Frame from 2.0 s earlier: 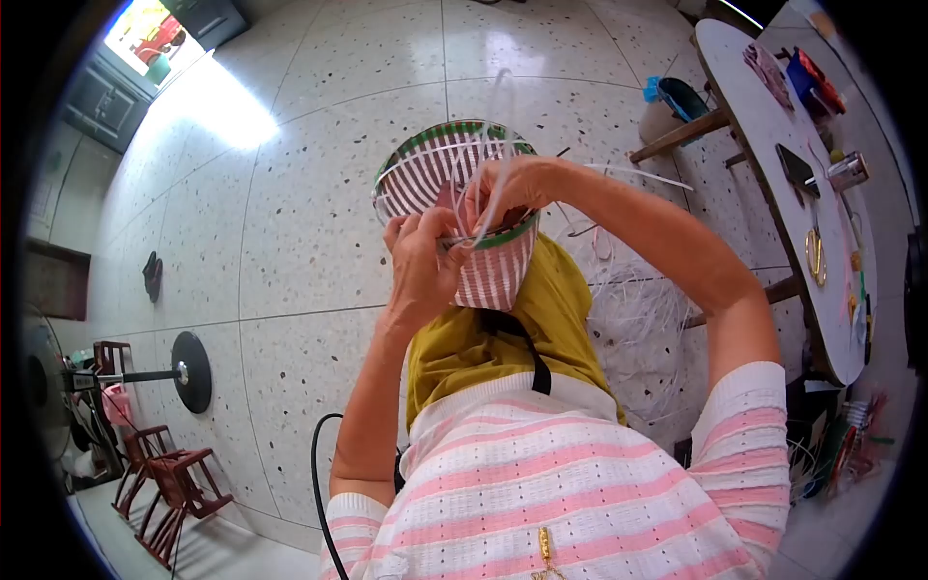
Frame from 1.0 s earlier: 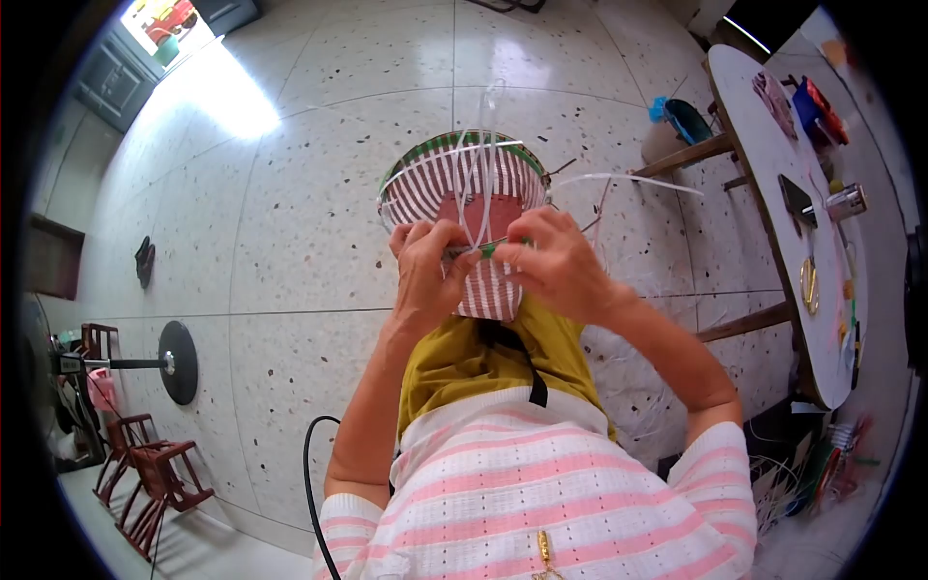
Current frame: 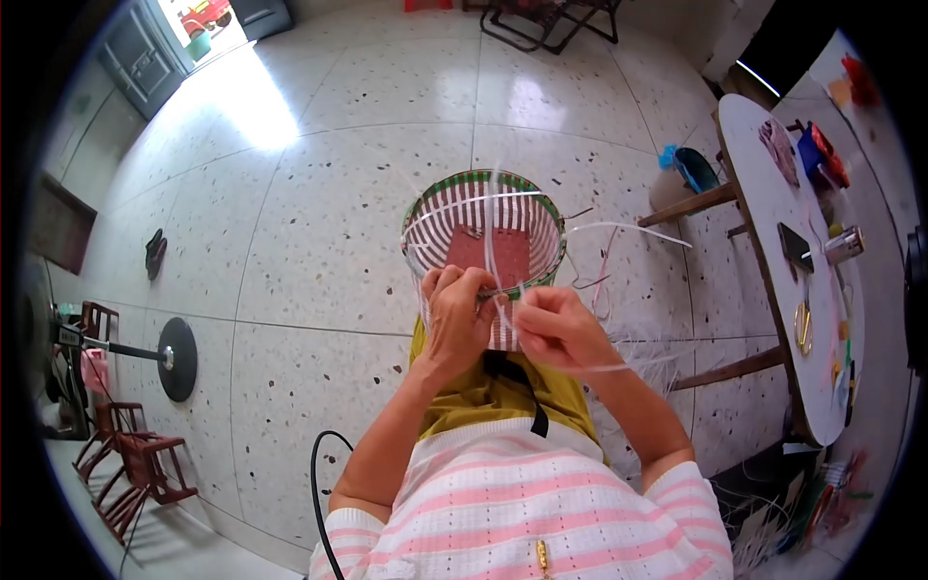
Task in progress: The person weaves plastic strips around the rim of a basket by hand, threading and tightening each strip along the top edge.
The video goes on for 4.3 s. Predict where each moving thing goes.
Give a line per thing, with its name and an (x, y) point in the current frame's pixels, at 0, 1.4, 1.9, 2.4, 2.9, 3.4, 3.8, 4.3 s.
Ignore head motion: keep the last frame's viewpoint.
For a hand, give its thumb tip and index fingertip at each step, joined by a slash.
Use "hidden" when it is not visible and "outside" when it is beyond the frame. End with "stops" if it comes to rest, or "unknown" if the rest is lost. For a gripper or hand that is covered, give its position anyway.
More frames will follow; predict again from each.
long white plastic strip: (558, 368) (589, 361) (642, 368) (590, 274) (560, 356) (592, 363) (634, 342) (582, 356)
right hand: (523, 320)/(516, 325) (651, 371)/(640, 372) (511, 263)/(507, 243) (527, 247)/(520, 231) (553, 313)/(552, 325) (570, 294)/(561, 297) (588, 334)/(589, 322) (614, 204)/(639, 262)

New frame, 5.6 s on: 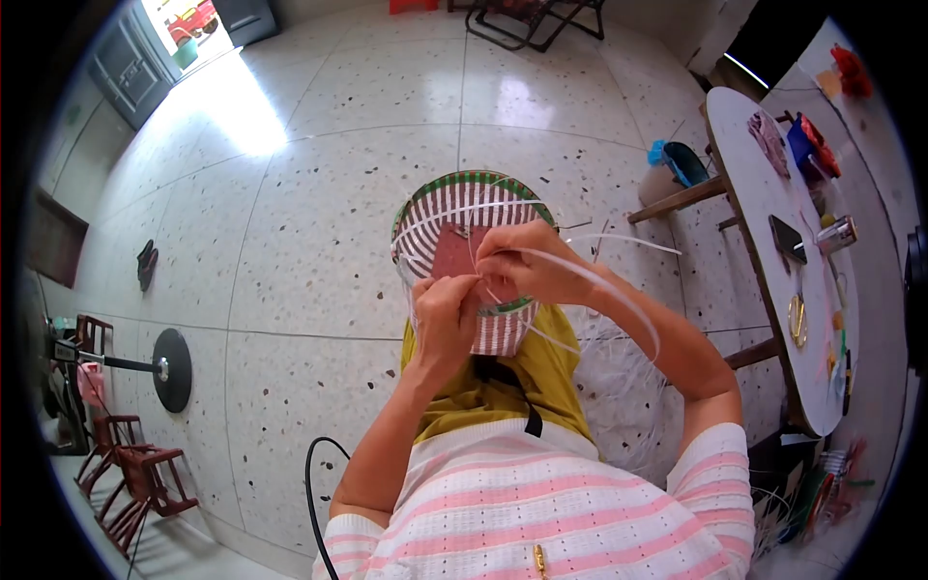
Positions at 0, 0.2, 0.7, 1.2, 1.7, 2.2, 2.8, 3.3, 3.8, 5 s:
red-and-white woven basket with green rim: (473, 254) (472, 256) (482, 269) (483, 274) (483, 272) (486, 264) stops
long white plastic strip: (609, 287) (628, 278) (619, 348) (642, 358) (644, 349) (659, 301) (652, 291) (659, 298) (662, 297) (620, 276)
left hand: (478, 290)/(479, 282) (486, 329)/(485, 317) (488, 372)/(483, 362) (481, 385)/(482, 374) (482, 382)/(481, 370) (485, 361)/(480, 351) (484, 355)/(477, 342) (488, 354)/(478, 346) (487, 353)/(477, 344) (484, 342)/(477, 329)
right hand: (487, 262)/(487, 264) (498, 275)/(501, 277) (495, 345)/(494, 342) (491, 360)/(490, 357) (489, 363)/(485, 360) (491, 345)/(491, 339) (490, 339)/(490, 337) (490, 338)/(490, 332) (491, 339)/(492, 333) (493, 327)/(493, 319)

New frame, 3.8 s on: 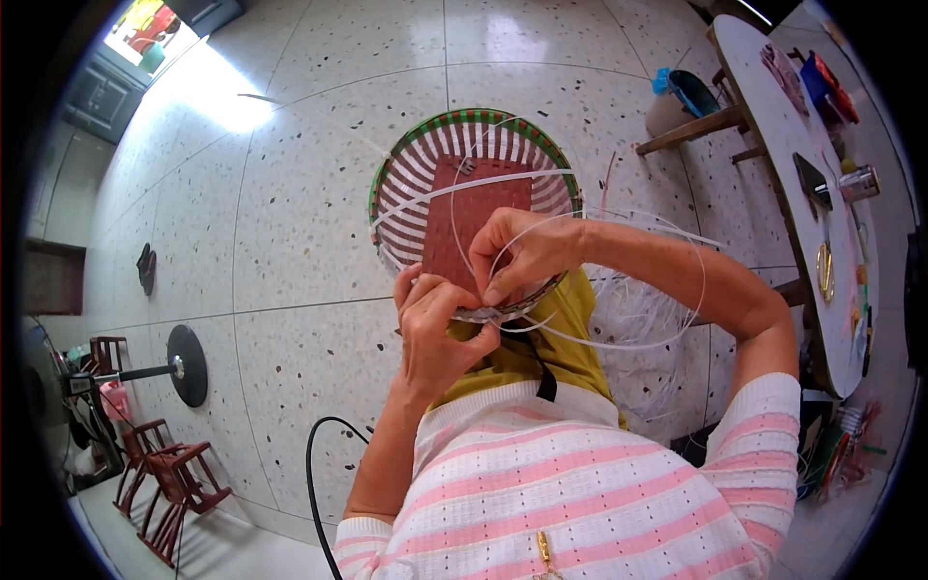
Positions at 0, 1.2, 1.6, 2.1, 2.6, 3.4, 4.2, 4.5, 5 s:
long white plastic strip: (689, 246) (636, 219) (542, 193) (561, 202) (527, 199) (826, 121) (808, 214) (833, 137) (378, 51)
left hand: (486, 318)/(472, 310) (481, 305)/(471, 292) (479, 265)/(465, 246) (486, 243)/(466, 228) (488, 252)/(476, 242) (489, 245)/(483, 226) (373, 173)/(380, 172) (459, 230)/(453, 204) (503, 273)/(479, 256)
right hand: (488, 303)/(488, 296) (489, 288)/(490, 278) (611, 200)/(621, 182) (753, 344)/(756, 343) (525, 281)/(519, 258) (720, 380)/(746, 310) (813, 443)/(765, 398) (828, 348)/(792, 316) outside/(325, 1)

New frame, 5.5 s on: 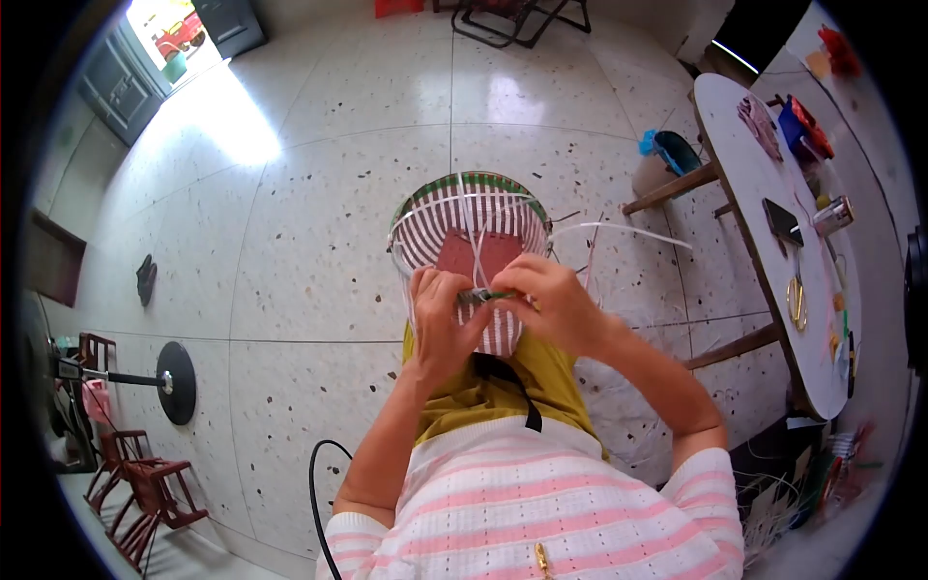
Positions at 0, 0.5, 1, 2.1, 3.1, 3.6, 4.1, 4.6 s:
red-and-white woven basket with green rim: (471, 257) (469, 255) (457, 243) (473, 260) (481, 260) (486, 258) (481, 257) (479, 255)
long white plastic strip: (471, 232) (493, 309) (656, 299) (570, 343) (535, 269) (518, 267) (483, 264) (492, 246)
left hand: (488, 305)/(471, 291) (481, 296)/(467, 284) (486, 265)/(464, 263) (478, 305)/(459, 295) stops
right hand: (498, 298)/(493, 286) (517, 326)/(520, 321) (872, 330)/(874, 338) (482, 274)/(479, 269) (479, 287)/(479, 280) (481, 292)/(481, 286) (482, 293)/(487, 295) (502, 286)/(501, 284)

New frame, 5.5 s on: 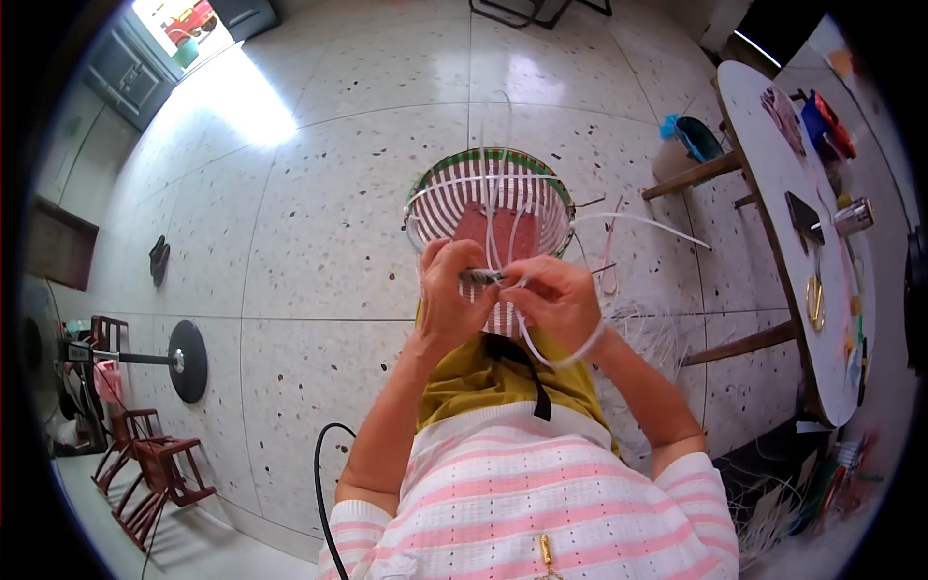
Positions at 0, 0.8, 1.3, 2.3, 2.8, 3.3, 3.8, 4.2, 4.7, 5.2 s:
long white plastic strip: (558, 362) (520, 326) (509, 314) (675, 269) (500, 298) (661, 357) (549, 315) (563, 295) (559, 313) (627, 328)
left hand: (494, 285)/(480, 257) (497, 283)/(480, 260) (493, 285)/(480, 260) (492, 285)/(495, 270) (498, 273)/(494, 270) (501, 277)/(495, 273) (494, 260)/(474, 236) (487, 264)/(491, 264) (492, 291)/(495, 283) (504, 345)/(499, 330)
right hand: (511, 294)/(510, 286) (547, 340)/(544, 340) (530, 334)/(532, 332) (759, 188)/(742, 203) (519, 308)/(516, 294) (763, 243)/(748, 276) (555, 312)/(568, 338) (514, 266)/(509, 251) (497, 288)/(483, 279) (508, 308)/(510, 306)

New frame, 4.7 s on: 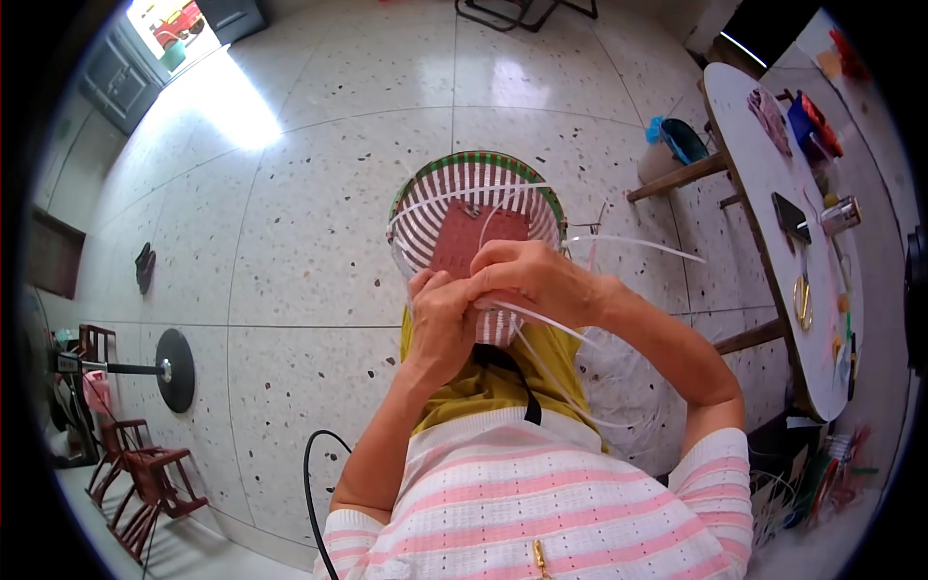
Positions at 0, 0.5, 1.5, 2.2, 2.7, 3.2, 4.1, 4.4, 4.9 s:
long white plastic strip: (548, 320) (615, 334) (602, 352) (517, 232) (518, 223) (703, 349) (503, 258) (508, 257) (640, 190)
left hand: (480, 300)/(483, 292) (492, 353)/(488, 338) (489, 357)/(482, 346) (479, 305)/(476, 291) (477, 294)/(479, 288) (479, 293)/(479, 288) (476, 290)/(474, 286) (479, 290)/(476, 286) (483, 291)/(485, 281)
right hand: (485, 297)/(471, 288) (496, 316)/(498, 314) (492, 340)/(492, 336) (537, 247)/(539, 230) (508, 315)/(516, 298) (872, 306)/(849, 326) (511, 319)/(513, 311) (513, 314)/(517, 302) (597, 278)/(588, 290)

